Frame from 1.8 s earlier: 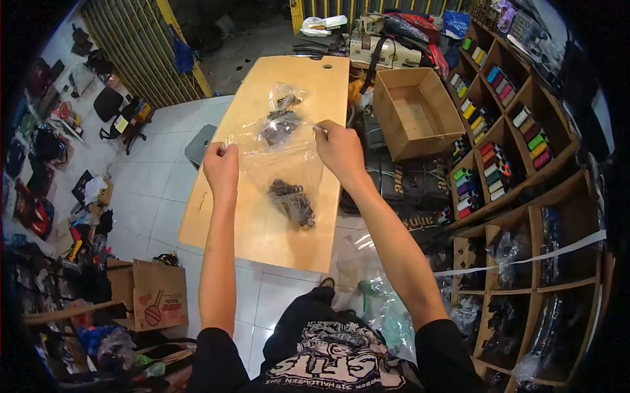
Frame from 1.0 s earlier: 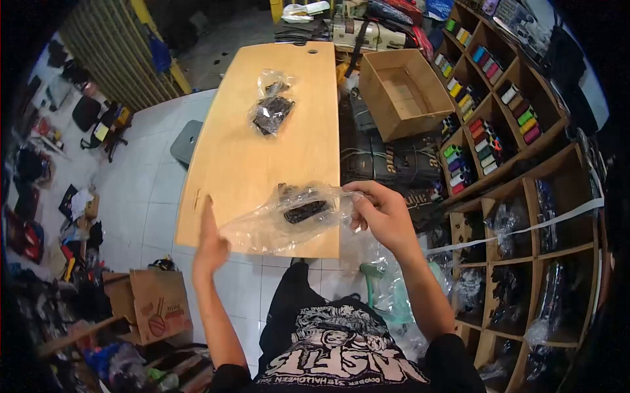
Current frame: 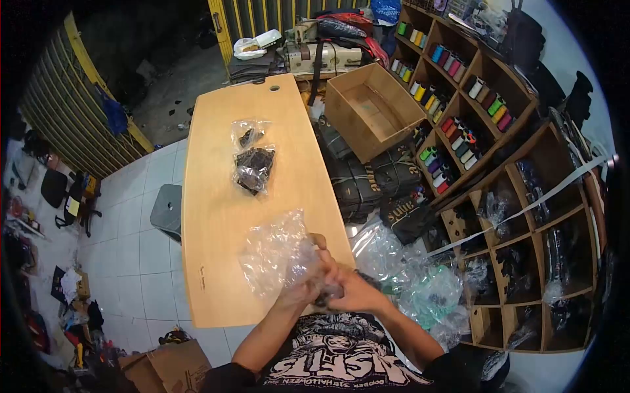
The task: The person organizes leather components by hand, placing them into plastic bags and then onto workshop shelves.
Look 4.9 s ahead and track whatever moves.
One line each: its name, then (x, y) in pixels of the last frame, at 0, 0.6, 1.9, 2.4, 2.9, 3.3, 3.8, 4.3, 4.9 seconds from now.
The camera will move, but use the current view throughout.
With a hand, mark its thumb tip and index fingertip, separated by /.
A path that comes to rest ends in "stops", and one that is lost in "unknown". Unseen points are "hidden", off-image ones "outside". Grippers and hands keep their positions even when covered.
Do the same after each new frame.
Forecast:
large clear plastic bag of dark leather pieces: (293, 267) (301, 283) (410, 307) (463, 351) (493, 354) (498, 340) (500, 334) (490, 314) (491, 308)
left hand: (334, 267)/(332, 253) (220, 256)/(193, 227) (387, 326)/(398, 313) (467, 347)/(486, 335) (487, 354)/(497, 336) (497, 331)/(504, 320) (506, 323)/(511, 307) (495, 306)/(508, 294) (493, 296)/(503, 293)
right hand: (326, 300)/(321, 274) (318, 287)/(323, 278) (402, 325)/(398, 319) (457, 352)/(463, 342) (493, 350)/(501, 339) (501, 340)/(508, 325) (510, 320)/(521, 311) (502, 305)/(513, 297) (504, 301)/(505, 286)

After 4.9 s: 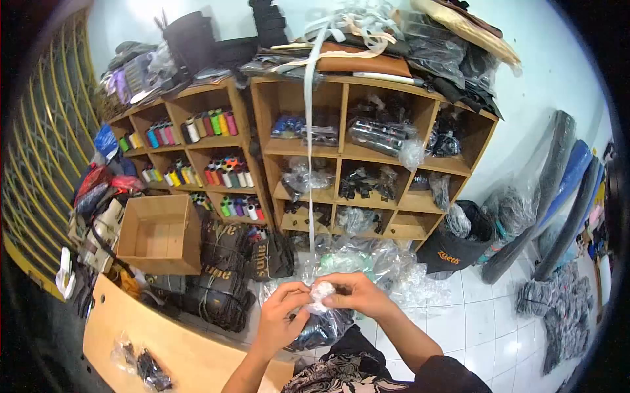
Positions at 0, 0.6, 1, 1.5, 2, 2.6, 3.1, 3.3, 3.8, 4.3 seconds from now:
large clear plastic bag of dark leather pieces: (320, 322) (381, 191) (363, 105) stops
clear plastic bag full of dark leather pieces: (153, 371) (153, 371) (153, 371) (153, 371) (153, 371) (152, 370) (157, 378) (178, 386) (199, 390) (216, 392)
left hand: (311, 310)/(314, 301) (374, 208)/(371, 190) (351, 228)/(335, 213) (333, 252)/(327, 243) (186, 363)/(182, 359) (152, 386)/(147, 387) (137, 392)/(133, 389) outside outside outside
right hand: (325, 301)/(315, 285) (372, 170)/(370, 163) (372, 95)/(372, 93) (354, 176)/(351, 178) (307, 303)/(306, 306) (164, 375)/(156, 363) (133, 362)/(137, 361) (136, 362)/(139, 360) (165, 366)/(165, 365) (178, 383)/(181, 383)

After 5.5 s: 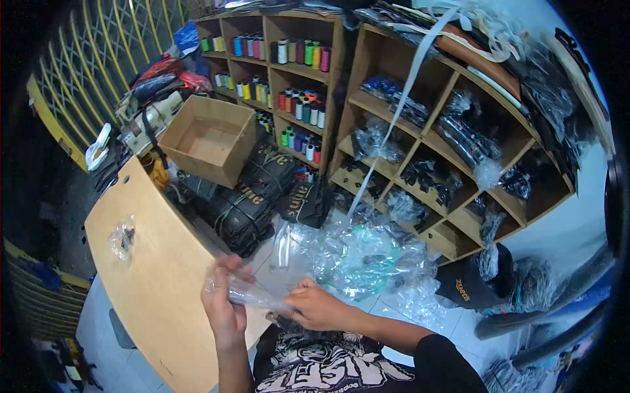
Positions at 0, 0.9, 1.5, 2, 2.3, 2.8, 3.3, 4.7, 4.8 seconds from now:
clear plastic bag full of dark leather pieces: (271, 303) (327, 251) (337, 276) (372, 298) (382, 321) (403, 325) (409, 314) (291, 286) (298, 286)
left hand: (215, 274)/(222, 268) (345, 286)/(339, 285) (356, 310)/(348, 301) (388, 322)/(397, 302) (400, 327)/(415, 315) (419, 317)/(431, 301) (424, 302)/(432, 284) (293, 273)/(285, 263) (299, 267)/(294, 257)
right hand: (290, 316)/(283, 308) (347, 268)/(341, 275) (352, 315)/(359, 305) (387, 325)/(388, 308) (399, 333)/(398, 317) (420, 318)/(423, 300) (422, 304)/(428, 288) (300, 276)/(300, 257) (308, 271)/(309, 254)

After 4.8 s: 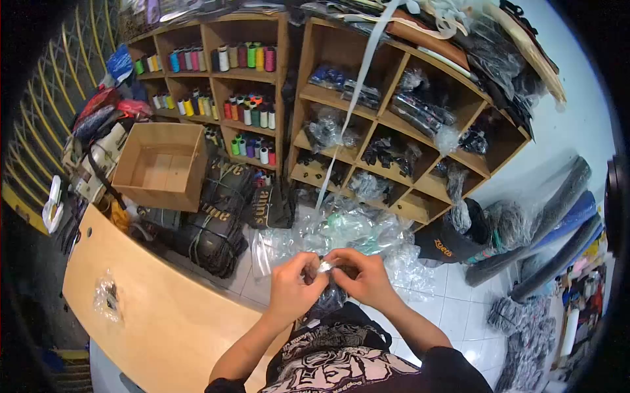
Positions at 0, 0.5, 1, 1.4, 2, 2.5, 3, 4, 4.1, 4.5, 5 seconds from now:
clear plastic bag full of dark leather pieces: (325, 291) (402, 223) (438, 198) (445, 178) (439, 180) (437, 178) (436, 147) (429, 93) stops
left hand: (324, 274)/(317, 266) (396, 217)/(393, 200) (426, 193)/(430, 183) (434, 184)/(438, 172) (428, 185)/(426, 173) (427, 184)/(427, 181) (401, 161)/(393, 152) (334, 230)/(325, 221) (330, 236)/(321, 226) (252, 290)/(244, 281) (115, 321)/(115, 324)
right hand: (335, 274)/(332, 258) (403, 207)/(406, 197) (433, 192)/(429, 189) (442, 162)/(439, 163) (438, 171)/(436, 168) (439, 169)/(434, 154) (443, 147)/(438, 146) (425, 100)/(429, 90) (425, 100)/(429, 90) (391, 151)/(387, 149) (350, 271)/(351, 275)

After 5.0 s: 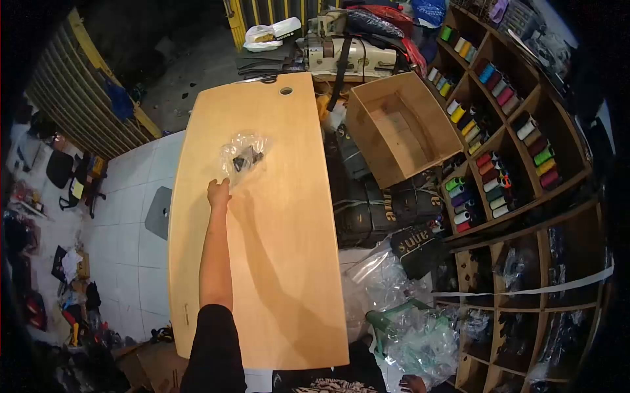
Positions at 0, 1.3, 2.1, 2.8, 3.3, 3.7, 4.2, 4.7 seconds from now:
clear plastic bag with a few small dark pieces: (244, 159) outside outside (464, 378) (572, 288) hidden hidden hidden
left hand: (226, 181)/(221, 180) outside outside outside/(450, 376) (400, 351)/(403, 332) (412, 353)/(414, 337) (399, 369)/(406, 357) outside
right hand: (411, 371)/(406, 373) outside outside (473, 386)/(480, 381) (578, 299)/(576, 298) (587, 247)/(587, 243) (564, 300)/(565, 296) (338, 385)/(337, 380)

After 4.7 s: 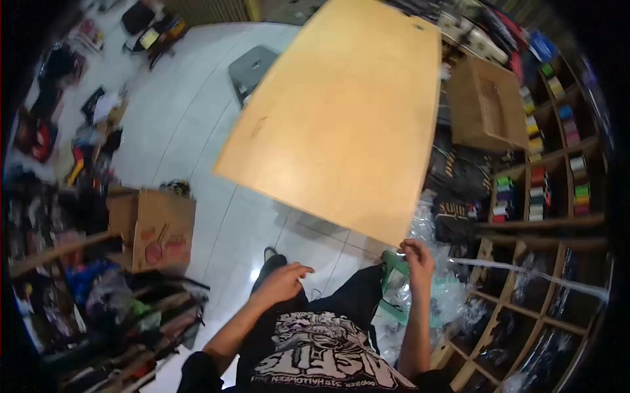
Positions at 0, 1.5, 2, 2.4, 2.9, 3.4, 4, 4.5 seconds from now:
clear plastic bag of dark parts with a label: hidden (280, 108) (280, 108) (274, 97) (216, 97) (156, 134) (200, 288) (283, 368)
left hand: (297, 283)/(310, 272) (163, 143)/(169, 138) (166, 153)/(169, 152) (167, 151)/(170, 152) (166, 129)/(172, 119) (156, 159)/(167, 156) (170, 283)/(180, 291) (263, 371)/(281, 380)
right hand: (407, 248)/(405, 243) (210, 122)/(216, 124) (268, 115)/(271, 124) (270, 115)/(273, 114) (222, 102)/(219, 103) (127, 136)/(131, 135) (180, 275)/(209, 295) (273, 350)/(281, 355)

